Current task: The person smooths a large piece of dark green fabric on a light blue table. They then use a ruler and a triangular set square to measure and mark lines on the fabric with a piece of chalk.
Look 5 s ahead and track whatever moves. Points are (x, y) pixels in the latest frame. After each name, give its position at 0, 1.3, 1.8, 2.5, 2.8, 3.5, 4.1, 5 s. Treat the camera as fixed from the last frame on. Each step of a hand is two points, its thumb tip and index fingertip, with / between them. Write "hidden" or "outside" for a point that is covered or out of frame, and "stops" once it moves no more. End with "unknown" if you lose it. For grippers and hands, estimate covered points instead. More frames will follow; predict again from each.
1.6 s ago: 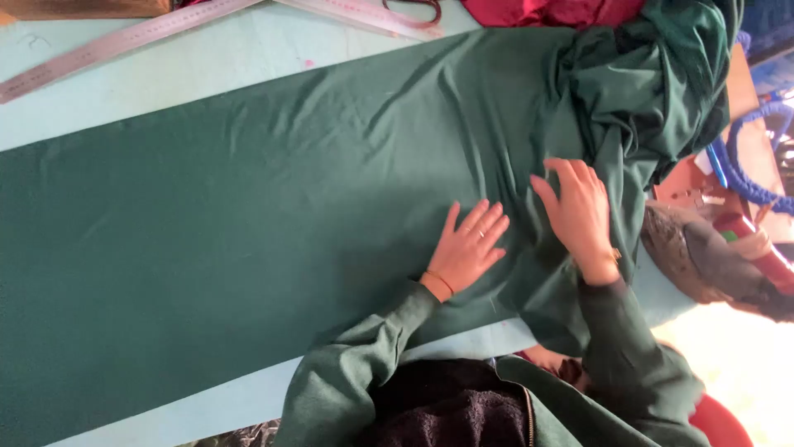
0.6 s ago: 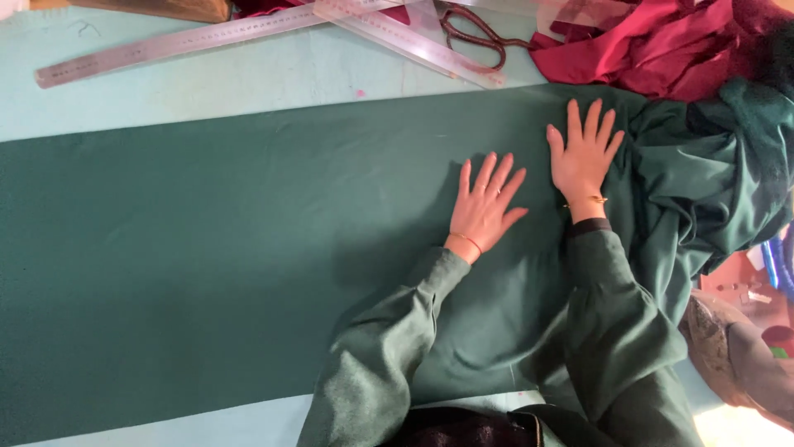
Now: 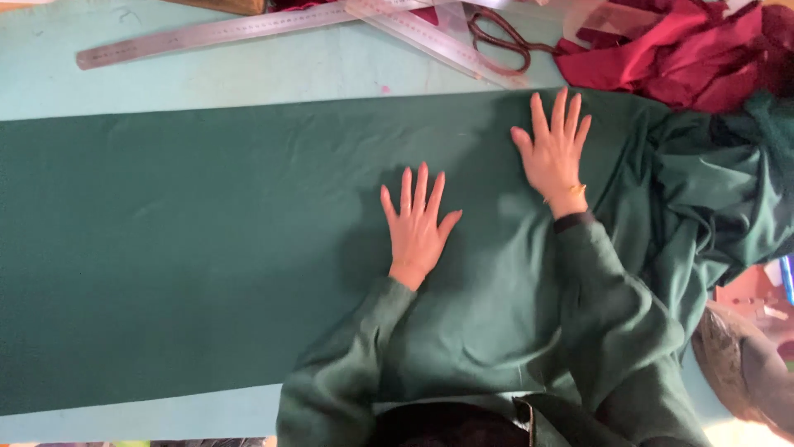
large dark green fabric: (372, 236) (358, 245) (284, 281) (275, 276) (289, 272) (276, 292) (245, 318) (168, 332)
left hand: (461, 211)/(442, 173) (437, 411)/(440, 387) (258, 383)/(260, 382) (249, 360)/(240, 365) (250, 358)/(241, 362) (238, 377)/(221, 373) outside outside
right hand: (512, 131)/(535, 96) (495, 263)/(517, 233) (364, 402)/(351, 395) (367, 389)/(362, 381) (360, 388)/(359, 374) (332, 400)/(330, 392) (351, 382)/(354, 371) (351, 379)/(357, 375)

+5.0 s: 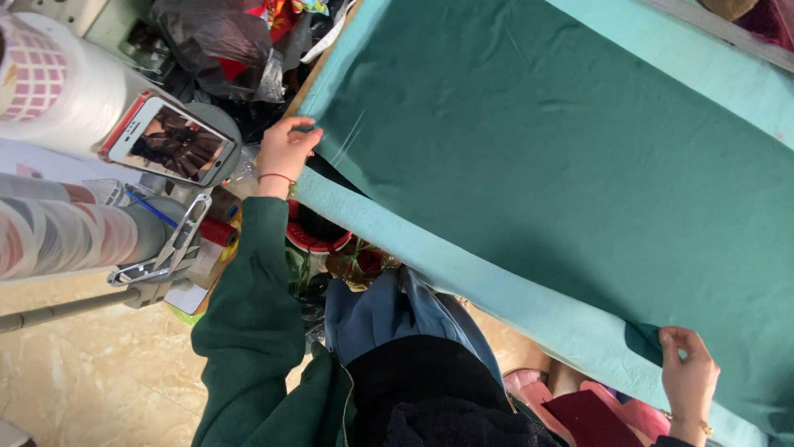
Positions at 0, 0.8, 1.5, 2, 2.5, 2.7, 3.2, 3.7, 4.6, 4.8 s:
large dark green fabric: (658, 211) (645, 213) (652, 222) (652, 218) (644, 216) (645, 218) (652, 216) (652, 212) (652, 229) (670, 230)
left hand: (321, 131)/(315, 125) (308, 143)/(307, 129) (317, 113)/(316, 104) (306, 123)/(308, 109) (301, 127)/(306, 112) (305, 140)/(311, 124) (300, 140)/(308, 123) (299, 142)/(310, 128) (335, 146)/(333, 127) (423, 165)/(427, 151)
right hand: (667, 334)/(663, 334) (652, 346)/(648, 344) (658, 334)/(654, 325) (658, 345)/(657, 338) (661, 343)/(660, 336) (652, 341)/(651, 335) (650, 341)/(649, 333) (639, 341)/(637, 333) (704, 390)/(707, 380) (717, 395)/(716, 386)

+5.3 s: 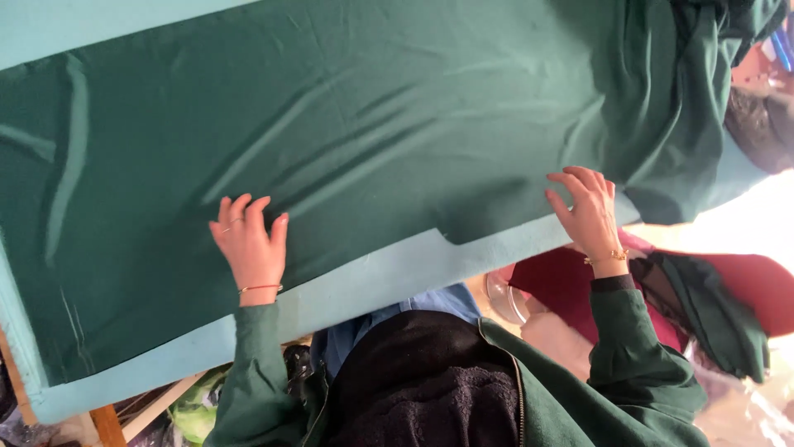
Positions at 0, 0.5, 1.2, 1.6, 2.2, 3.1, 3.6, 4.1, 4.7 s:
large dark green fabric: (391, 124) (406, 102) (401, 116) (369, 132) (326, 112) (334, 109) (343, 100) (329, 94) (344, 96)
left hand: (283, 217)/(264, 201) (389, 134)/(373, 105) (163, 137)/(132, 126) (49, 179)/(14, 186) (13, 110)/outside (12, 161)/outside outside outside outside
right hand: (550, 192)/(550, 179) (515, 69)/(517, 41) (479, 28)/outside (407, 114)/(403, 84) (235, 120)/(219, 90) (305, 156)/(305, 115) (328, 141)/(332, 106) (327, 71)/(333, 38) (344, 69)/(349, 39)

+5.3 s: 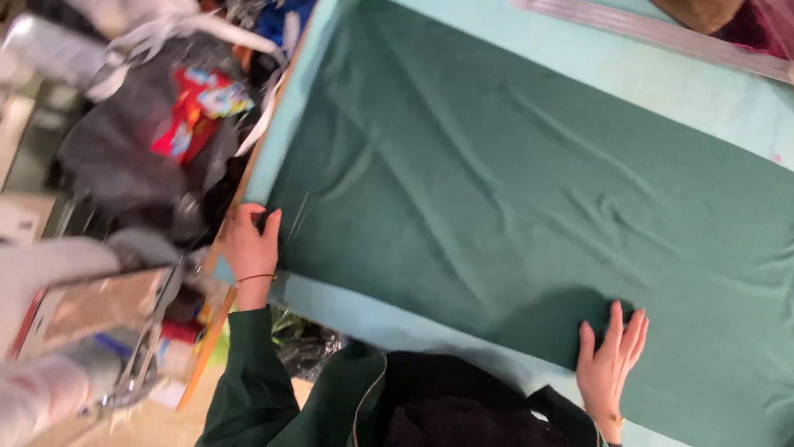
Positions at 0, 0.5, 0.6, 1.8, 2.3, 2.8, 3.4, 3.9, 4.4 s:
large dark green fabric: (658, 261) (633, 284) (637, 288) (652, 297) (663, 308) (672, 295) (679, 271) (687, 259) (705, 263)
left hand: (276, 214)/(262, 213) (280, 229)/(258, 228) (278, 228)/(262, 233) (262, 234)/(251, 242) (245, 240)/(225, 237) (277, 222)/(257, 205) (389, 94)/(375, 57) (421, 45)/(407, 6) (580, 148)/(596, 105)
right hand: (587, 328)/(617, 306) (564, 348)/(586, 327) (566, 349)/(587, 328) (566, 349)/(588, 329) (566, 349)/(587, 329) (549, 353)/(563, 334) (492, 319)/(501, 288) (510, 312)/(522, 282) (635, 159)/(651, 124)

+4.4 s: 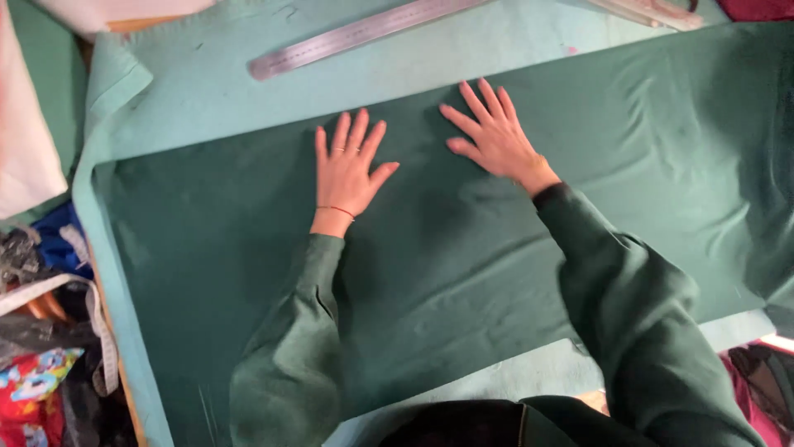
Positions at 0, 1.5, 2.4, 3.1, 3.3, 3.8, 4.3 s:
large dark green fabric: (558, 199) (537, 217) (552, 189) (553, 196) (538, 197) (545, 185) (553, 184)
left hand: (398, 165)/(383, 123) (564, 329)/(565, 301) (685, 317)/(690, 278) (672, 259)/(671, 215) (693, 279)/(700, 231) (707, 297)/(720, 255) (709, 295)/(721, 255)
right hand: (446, 146)/(439, 107) (676, 289)/(665, 271) (732, 239)/(741, 211) (741, 20)/(739, 15) (748, 20)/(755, 15) (690, 36)/(711, 20) (557, 54)/(558, 34)

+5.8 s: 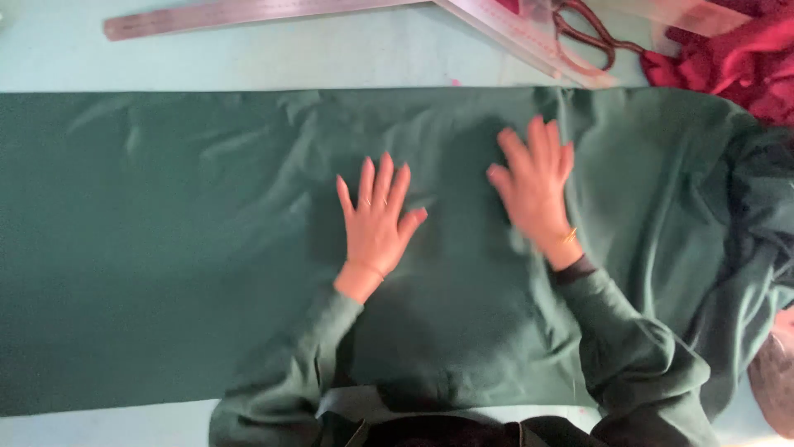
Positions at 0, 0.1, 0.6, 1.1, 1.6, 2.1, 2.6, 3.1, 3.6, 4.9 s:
large dark green fabric: (416, 236) (417, 233) (416, 241) (412, 244) (411, 241) (410, 248) (403, 248) (397, 235) (392, 252) (278, 278)
left hand: (423, 208)/(405, 167) (437, 232)/(423, 188) (501, 285)/(489, 237) (534, 415)/(562, 376) (500, 377)/(506, 329) (505, 415)/(517, 376) (451, 328)/(437, 289) (373, 243)/(339, 212) (424, 280)/(398, 246) (19, 286)/outside
right hand: (493, 168)/(505, 133) (506, 185)/(518, 150) (605, 144)/(629, 118) (519, 123)/(531, 93) (568, 266)/(587, 233) (586, 319)/(626, 297) (587, 196)/(607, 170) (630, 178)/(660, 152) (540, 327)/(569, 294) (97, 279)/(81, 235)

